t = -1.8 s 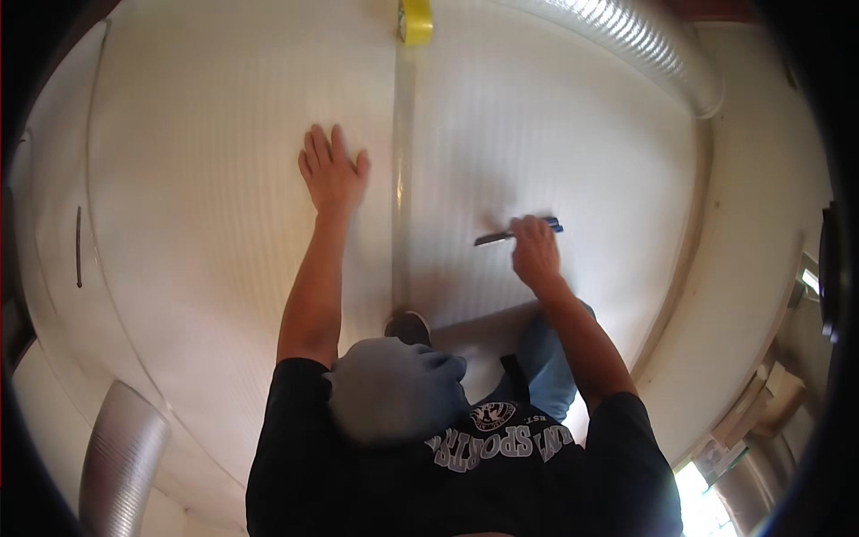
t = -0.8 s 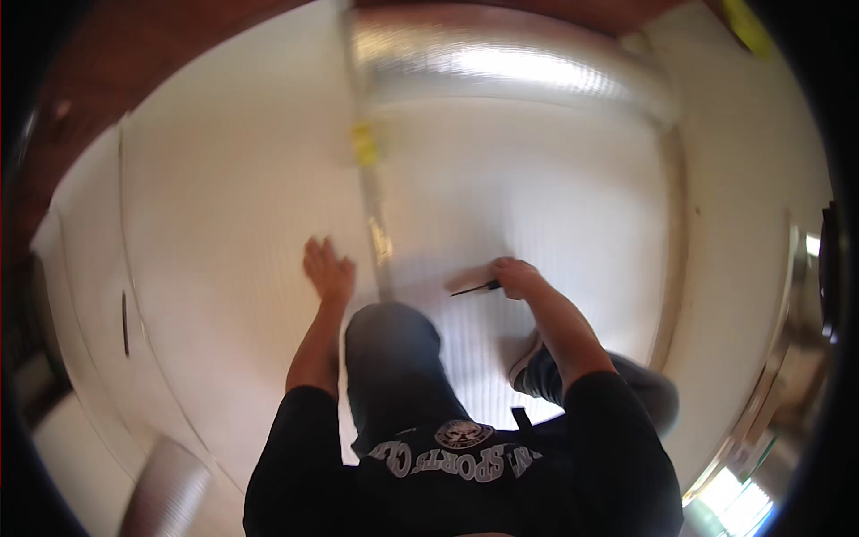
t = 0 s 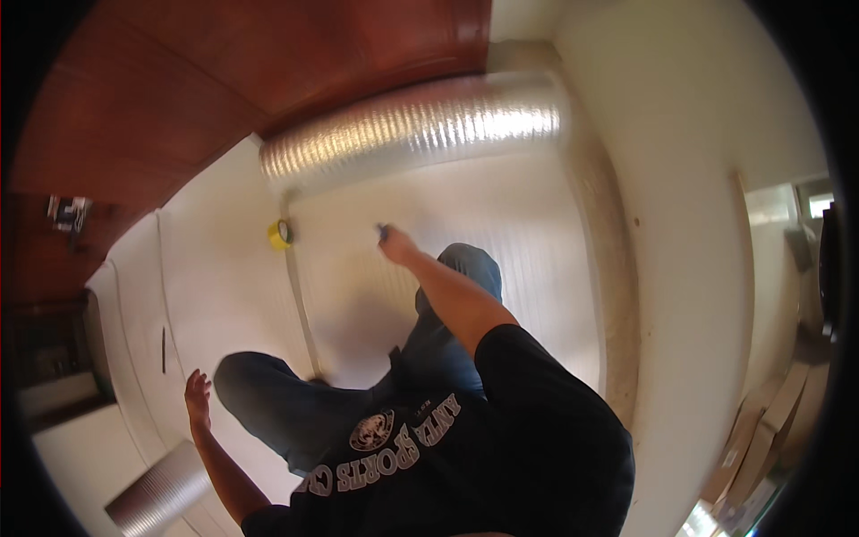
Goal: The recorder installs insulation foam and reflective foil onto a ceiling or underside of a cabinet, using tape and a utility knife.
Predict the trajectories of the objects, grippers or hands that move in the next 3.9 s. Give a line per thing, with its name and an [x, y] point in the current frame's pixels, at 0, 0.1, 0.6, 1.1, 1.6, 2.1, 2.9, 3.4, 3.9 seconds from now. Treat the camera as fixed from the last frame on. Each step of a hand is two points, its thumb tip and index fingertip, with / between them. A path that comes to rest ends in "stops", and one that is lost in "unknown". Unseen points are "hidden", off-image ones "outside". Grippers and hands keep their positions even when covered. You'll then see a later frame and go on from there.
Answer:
blue utility knife: [384, 234] [404, 213] [483, 216] [436, 207] [331, 157] [298, 149] [288, 150] [283, 149] [300, 142]
curled foil-backed foam sheet: [413, 129] [413, 129] [413, 129] [397, 153] [396, 169] [399, 185] [380, 190] [374, 188] [367, 184]
left hand: [202, 382]/[199, 372] [214, 391]/[214, 381] [244, 323]/[246, 318] [266, 154]/[257, 160] [283, 162]/[285, 159] [295, 165]/[291, 156] [288, 160]/[289, 154] stops
right hand: [376, 241]/[379, 237] [401, 214]/[407, 213] [470, 215]/[476, 217] [440, 213]/[444, 219] [338, 166]/[346, 161] [300, 146]/[299, 139] [296, 146]/[296, 144] [289, 145]/[294, 144] [305, 137]/[308, 138]

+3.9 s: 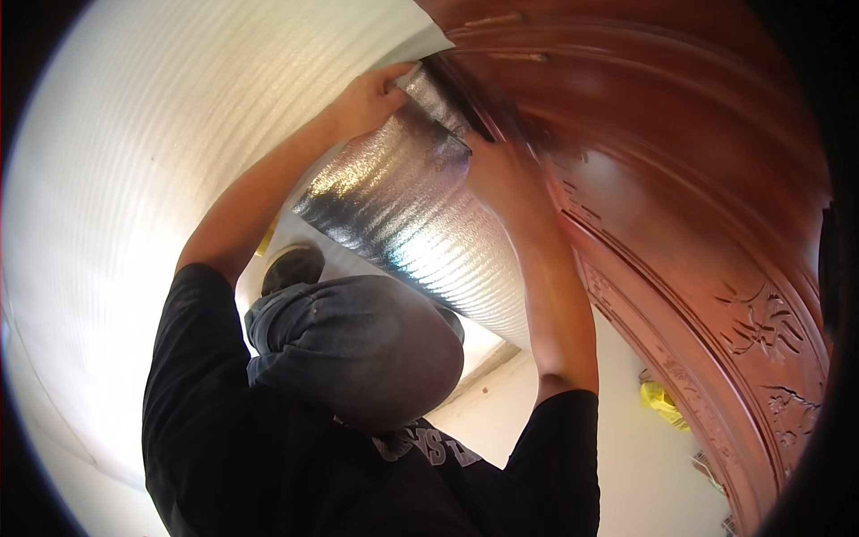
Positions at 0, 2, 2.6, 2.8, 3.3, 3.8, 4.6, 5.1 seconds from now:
blue utility knife: [464, 145] [564, 295] [531, 339] [449, 339] hidden hidden hidden [380, 294]
yellow tape roll: [267, 236] [267, 236] [267, 236] [267, 236] [267, 236] [267, 236] [296, 176] [368, 116]
curled foil-backed foam sheet: [416, 215] [467, 252] [471, 240] [451, 247] [424, 268] [361, 187] stops
left hand: [399, 95]/[410, 67] [369, 84]/[388, 62] [380, 70]/[402, 94] [355, 124]/[362, 133] [394, 120]/[406, 118] [231, 277]/[239, 262] [265, 271]/[264, 240] [266, 210]/[271, 185]
right hand: [478, 158]/[473, 146] [560, 306]/[560, 289] [521, 339]/[526, 336] [442, 333]/[449, 322] [320, 285]/[321, 256] [315, 231]/[314, 201] [313, 217]/[299, 204] [356, 147]/[357, 145]

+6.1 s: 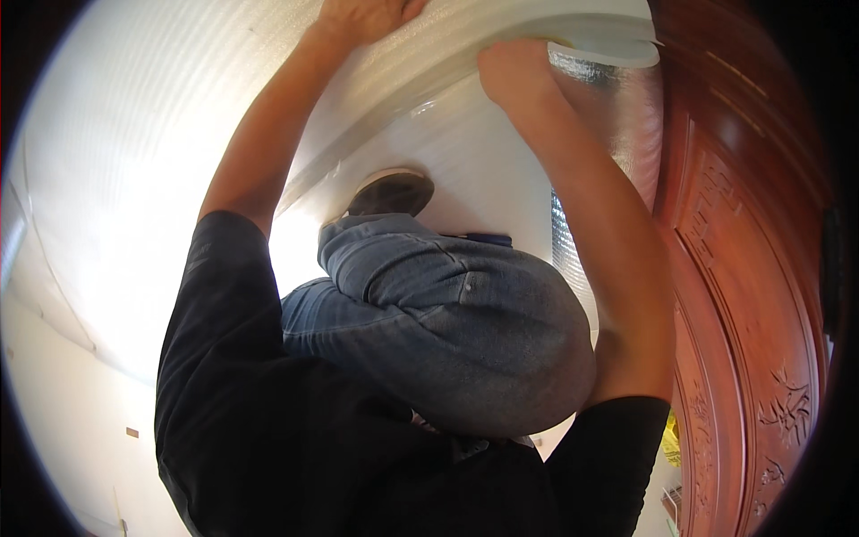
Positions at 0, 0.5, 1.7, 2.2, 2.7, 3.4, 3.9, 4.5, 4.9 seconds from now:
blue utility knife: [481, 239] [481, 239] [481, 239] [481, 239] hidden hidden [512, 207] [437, 213] [451, 253]
yellow tape roll: [540, 43] [539, 43] [592, 162] [592, 162] [592, 162] [592, 162] [592, 162] [592, 162] hidden
curled foil-backed foam sheet: [621, 148] [621, 148] [565, 277] [544, 271] [561, 228] [570, 205] [676, 72] [699, 214] [699, 214]
left hand: outside [449, 143]/[472, 96] [331, 176]/[341, 144] [430, 115]/[450, 88] [498, 151]/[553, 158] [602, 215]/[623, 202] unknown
right hand: [496, 67]/[494, 67] [501, 63]/[503, 68] [504, 171]/[532, 163] [516, 221]/[533, 217] [499, 202]/[516, 193] [482, 181]/[487, 168] [485, 199]/[491, 188] [430, 200]/[424, 199] [444, 236]/[442, 234]

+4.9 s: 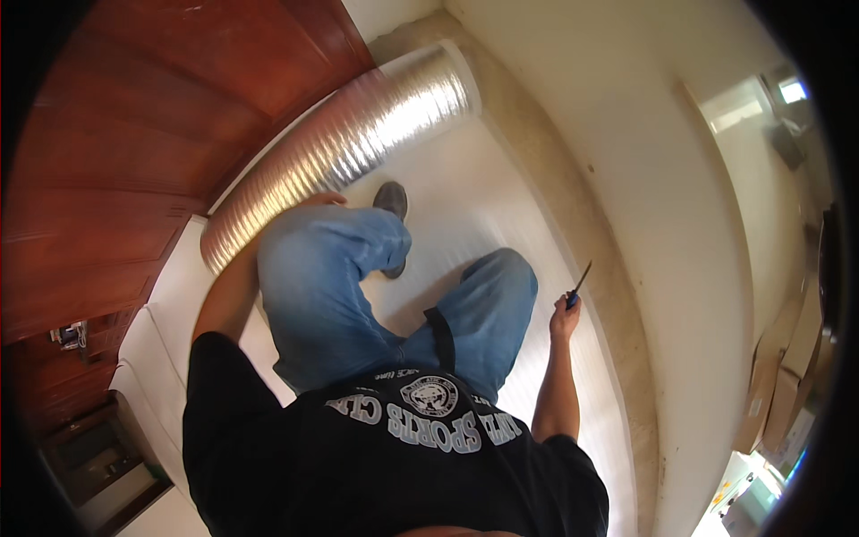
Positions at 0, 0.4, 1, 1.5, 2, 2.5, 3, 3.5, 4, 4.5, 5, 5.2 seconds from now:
blue utility knife: [573, 295] [486, 232] [462, 202] [458, 191] [451, 233] [420, 254] stops
curled foil-backed foam sheet: [342, 148] [368, 155] [390, 155] [375, 152] [315, 180] [298, 213] [318, 186] [310, 186] [304, 183] [306, 185] [259, 166] [278, 159]
left hand: [321, 210]/[330, 199] [386, 221]/[381, 210] [366, 254]/[372, 242] [366, 249]/[374, 235] [358, 207]/[369, 183] [344, 215]/[346, 187] [365, 229]/[359, 192] [357, 233]/[351, 197] [310, 206]/[313, 176] [298, 201]/[296, 173] [265, 197]/[235, 167] [320, 222]/[304, 181]
right hand: [562, 295]/[565, 295] [500, 245]/[500, 226] [472, 224]/[476, 201] [475, 219]/[476, 198] [475, 246]/[481, 230] [447, 194]/[451, 196] [430, 167]/[421, 172] [442, 173]/[413, 181] [440, 156]/[409, 165] [449, 143]/[408, 148] [410, 142]/[377, 141] [420, 143]/[407, 135]

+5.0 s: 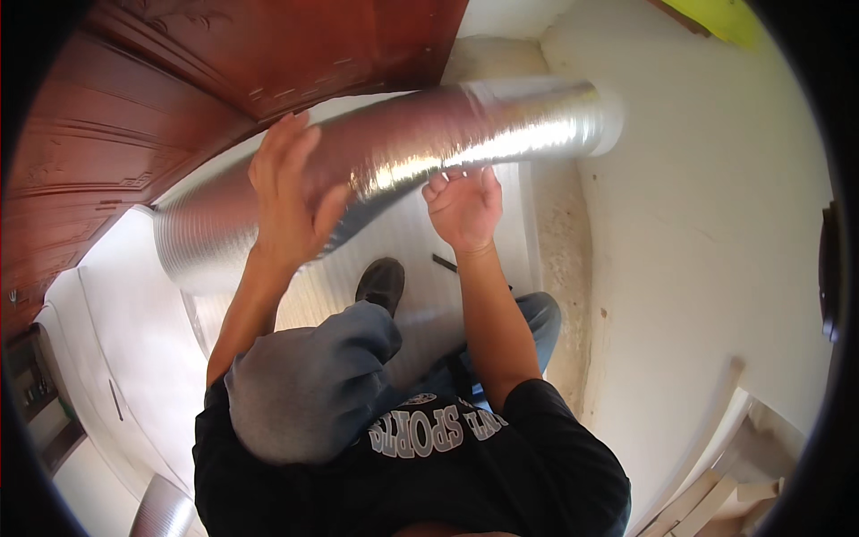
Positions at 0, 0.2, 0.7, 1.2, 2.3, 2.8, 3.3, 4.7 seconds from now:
blue utility knife: [450, 266] [450, 266] [450, 266] [464, 272] [476, 37] [474, 18] [465, 41] [436, 119]
curled foil-backed foam sheet: [383, 154] [391, 149] [445, 144] [426, 144] [413, 129] [409, 136] [410, 126] [433, 129]
left hand: [335, 177]/[313, 127] [385, 221]/[401, 180] [332, 128]/[362, 104] [366, 26]/[374, 2] outside [448, 4]/outside outside outside
right hand: [496, 171]/[466, 157] [501, 174]/[488, 159] [438, 242]/[452, 213] [474, 276]/[476, 269] [460, 56]/[481, 46] [456, 39]/[476, 33] [447, 60]/[468, 52] [425, 136]/[439, 125]

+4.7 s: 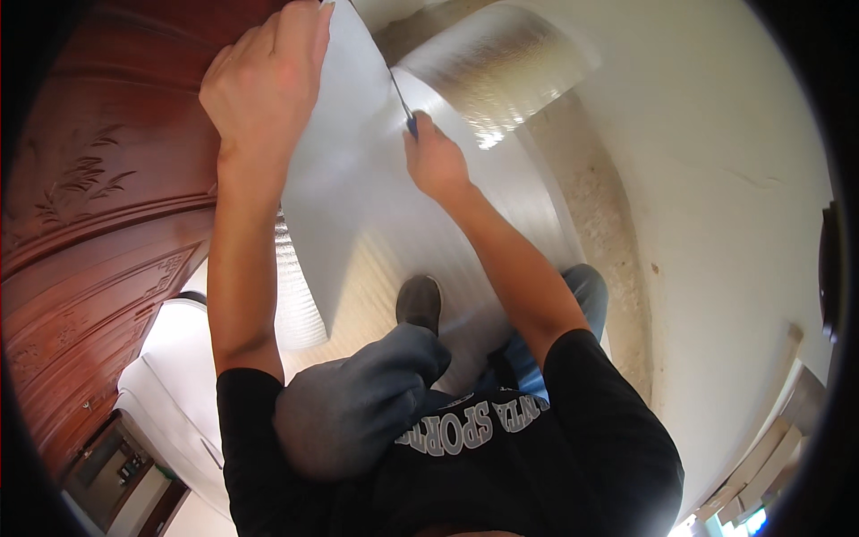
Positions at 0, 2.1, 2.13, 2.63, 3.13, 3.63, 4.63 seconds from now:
blue utility knife: [411, 121] [422, 118] [427, 122] [420, 127] [417, 117] [467, 196] [467, 196]
curled foil-backed foam sheet: [383, 168] [406, 166] [406, 164] [393, 164] [398, 157] [408, 150] [361, 208]
left hand: [331, 9]/[310, 11] [308, 17]/[296, 21] [311, 15]/[299, 19] [309, 18]/[297, 20] [324, 17]/[313, 16] [314, 26]/[305, 30] [379, 227]/[401, 196]
right hand: [408, 142]/[419, 125] [398, 148]/[406, 132] [402, 146]/[411, 131] [406, 145]/[417, 137] [411, 145]/[417, 138] [438, 154]/[445, 146] [425, 102]/[421, 93]

